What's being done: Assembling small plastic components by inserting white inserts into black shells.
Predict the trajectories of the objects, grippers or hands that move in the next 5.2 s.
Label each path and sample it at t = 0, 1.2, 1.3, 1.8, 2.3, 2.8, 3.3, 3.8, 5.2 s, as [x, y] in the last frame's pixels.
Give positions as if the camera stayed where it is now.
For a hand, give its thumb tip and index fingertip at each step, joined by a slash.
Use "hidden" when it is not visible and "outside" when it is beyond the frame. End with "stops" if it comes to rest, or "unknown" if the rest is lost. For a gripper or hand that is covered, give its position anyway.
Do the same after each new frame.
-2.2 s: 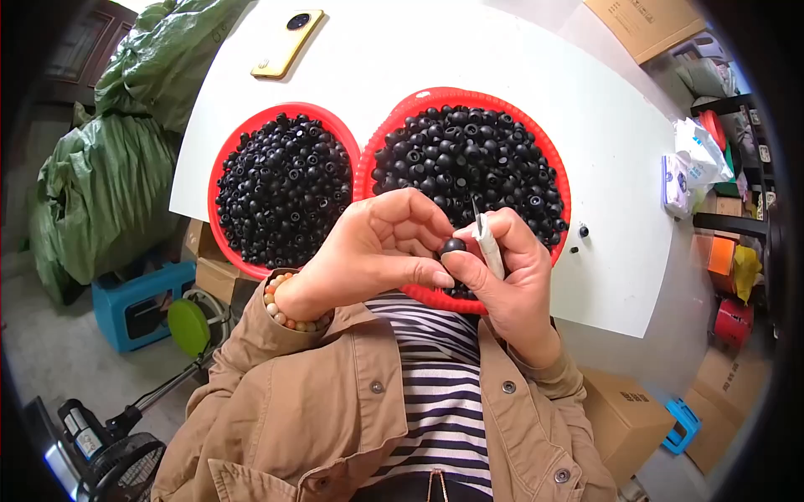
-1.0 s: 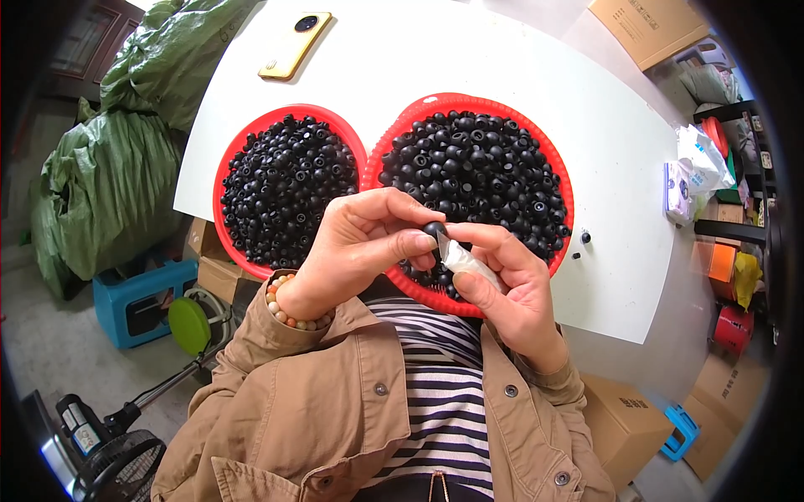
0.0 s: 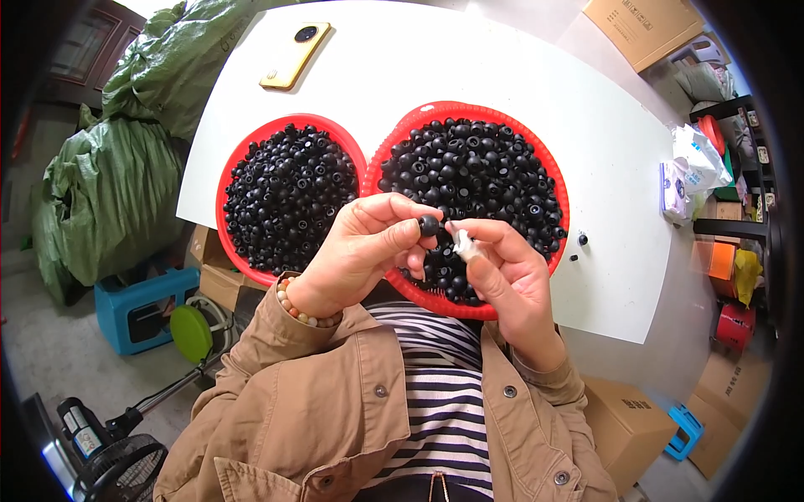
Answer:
small knife with white wrapped handle: [464, 245] [450, 243] [452, 245] [449, 257] [450, 257] [463, 237] [452, 244] [462, 254] [492, 257]
round black plastic shell: [428, 226] [429, 225] [427, 221] [429, 228] [428, 230] [411, 219] [234, 195] hidden hidden
left hand: [414, 224]/[434, 215] [424, 233]/[440, 219] [418, 223]/[440, 215] [417, 223]/[436, 229] [421, 225]/[431, 237] [398, 208]/[420, 230] [235, 206]/[231, 194] [237, 224]/[225, 212] [447, 269]/[449, 246]
right hand: [480, 255]/[462, 225] [455, 265]/[447, 234] [458, 263]/[447, 234] [447, 269]/[449, 227] [448, 270]/[442, 232] [467, 253]/[458, 220] [455, 259]/[446, 230] [465, 274]/[456, 245] [477, 274]/[485, 211]

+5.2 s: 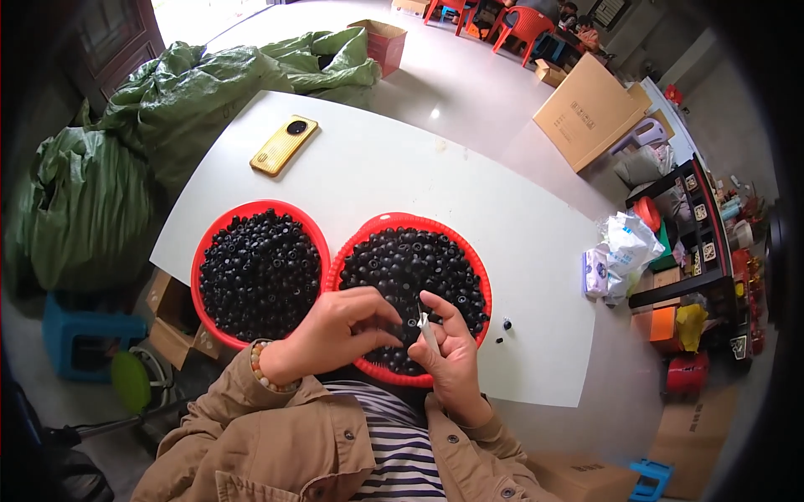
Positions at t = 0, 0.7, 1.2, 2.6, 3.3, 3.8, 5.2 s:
small knife with white wrapped handle: [427, 331] [416, 317] [414, 323] [397, 341] [404, 328] [412, 327] [419, 326]
round black plastic shell: hidden [387, 314] [385, 313] [379, 322] [380, 317] [394, 338] [377, 315]
left hand: [391, 341]/[394, 322] [390, 322]/[390, 310] [380, 318]/[389, 306] [379, 328]/[382, 317] [375, 317]/[378, 317] [384, 325]/[393, 340] [365, 301]/[373, 322]
right hand: [416, 342]/[423, 298] [416, 327]/[411, 301] [419, 331]/[409, 306] [395, 353]/[392, 324] [409, 341]/[399, 319] [398, 340]/[397, 316] [419, 334]/[413, 314]

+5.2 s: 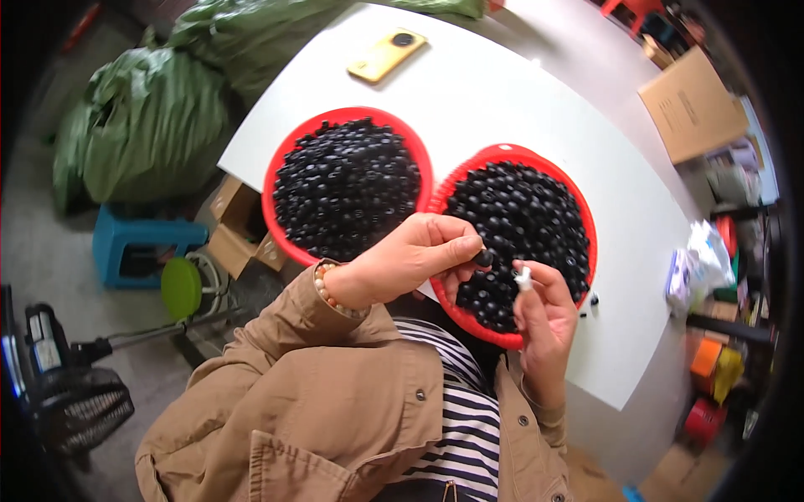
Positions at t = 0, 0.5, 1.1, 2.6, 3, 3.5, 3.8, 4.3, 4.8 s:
small knife with white wrapped handle: [524, 280] [517, 271] [522, 276] [522, 303] [525, 313] [523, 302] [502, 313] stops
round black plastic shell: hidden hidden hidden [505, 296] [501, 299] [497, 277] [490, 279] stops
left hand: [475, 238]/[476, 264] [282, 175]/[265, 191] [390, 210]/[387, 199] [493, 297]/[493, 288] [498, 311]/[505, 295] [492, 278]/[504, 270] [485, 284]/[504, 267] [481, 282]/[490, 273] [483, 281]/[492, 272]
right hand: [523, 290]/[520, 265] [519, 283]/[514, 259] [523, 288]/[520, 261] [496, 305]/[505, 291] [499, 310]/[502, 309] [524, 320]/[523, 279] [497, 325]/[505, 287] [497, 327]/[500, 291] [504, 326]/[506, 290]

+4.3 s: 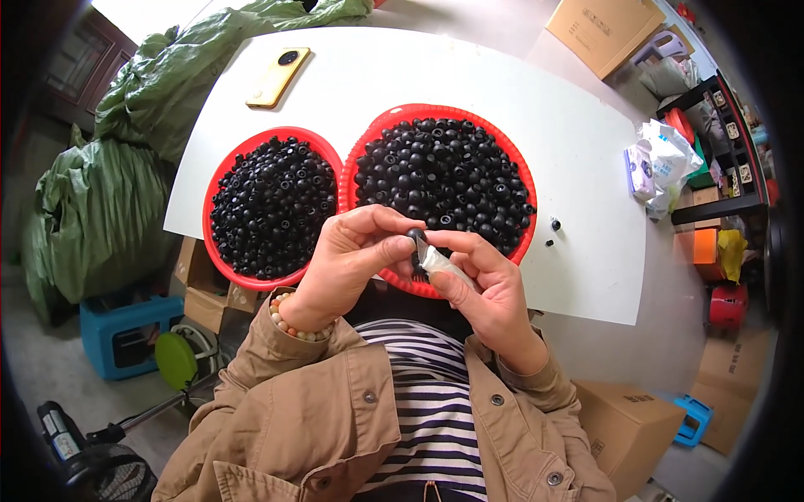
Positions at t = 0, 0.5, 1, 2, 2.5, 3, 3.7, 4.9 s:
small knife with white wrapped handle: [438, 262] [443, 261] [439, 256] [427, 252] [423, 247] [437, 233] [434, 252] [483, 225]
left hand: [408, 241]/[416, 230] [410, 239]/[418, 228] [406, 241]/[416, 228] [409, 236]/[414, 220] [406, 232]/[410, 213] [395, 218]/[410, 220] [393, 213]/[414, 230] [206, 211]/[206, 218]
right hand: [438, 278]/[430, 242] [443, 273]/[433, 238] [439, 274]/[430, 241] [433, 267]/[427, 231] [431, 260]/[423, 226] [448, 244]/[434, 221] [436, 267]/[429, 225] [459, 243]/[461, 199]

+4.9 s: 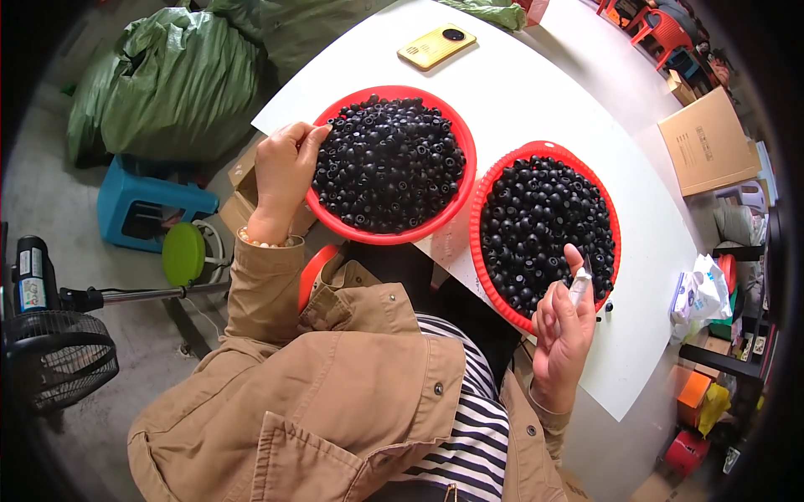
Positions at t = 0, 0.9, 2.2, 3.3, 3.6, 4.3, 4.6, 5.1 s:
small knife with white wrapped handle: [580, 281] [585, 297] [566, 296] [549, 288] [546, 289] [576, 291] [588, 287] [552, 288]
round black plastic shell: hidden hidden hidden [539, 261] [537, 265] [547, 288] [545, 284] [542, 260]
left hand: [324, 128]/[317, 135] [511, 243]/[520, 227] [530, 301]/[543, 273] [532, 259]/[542, 251] [530, 263]/[539, 256] [536, 277]/[545, 281] [542, 279]/[544, 283] [535, 254]/[542, 255]
right hand: [560, 287]/[570, 250] [562, 296]/[565, 275] [547, 290]/[543, 290] [547, 301]/[551, 266] [547, 302]/[550, 273] [556, 298]/[561, 273] [569, 289]/[561, 278] [550, 302]/[559, 266]

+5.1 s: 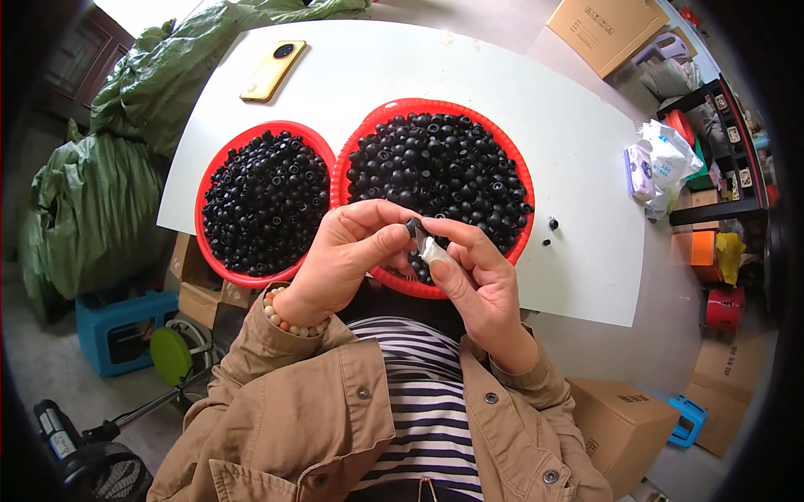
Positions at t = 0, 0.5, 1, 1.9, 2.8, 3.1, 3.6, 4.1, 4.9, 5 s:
small knife with white wrapped handle: [433, 252] [428, 254] [423, 245] [429, 256] [459, 242] [468, 232] [462, 232] [428, 259] [432, 267] [433, 267]
round black plastic shell: [415, 227] [411, 232] [407, 230] [409, 234] [417, 243] [421, 253] [416, 249] [410, 243] stops
left hand: [401, 227]/[415, 221] [405, 234]/[419, 225] [404, 230]/[418, 221] [397, 223]/[411, 241] [403, 223]/[415, 251] [408, 233]/[427, 257] [406, 222]/[412, 264] [395, 216]/[417, 246] [398, 219]/[406, 259] [399, 220]/[407, 259]
right hand: [438, 268]/[431, 226] [435, 269]/[428, 233] [430, 262]/[424, 229] [432, 269]/[423, 233] [430, 257]/[425, 230] [441, 245]/[434, 244] [447, 245]/[437, 222] [434, 274]/[425, 234] [435, 281]/[427, 241] [434, 280]/[425, 241]

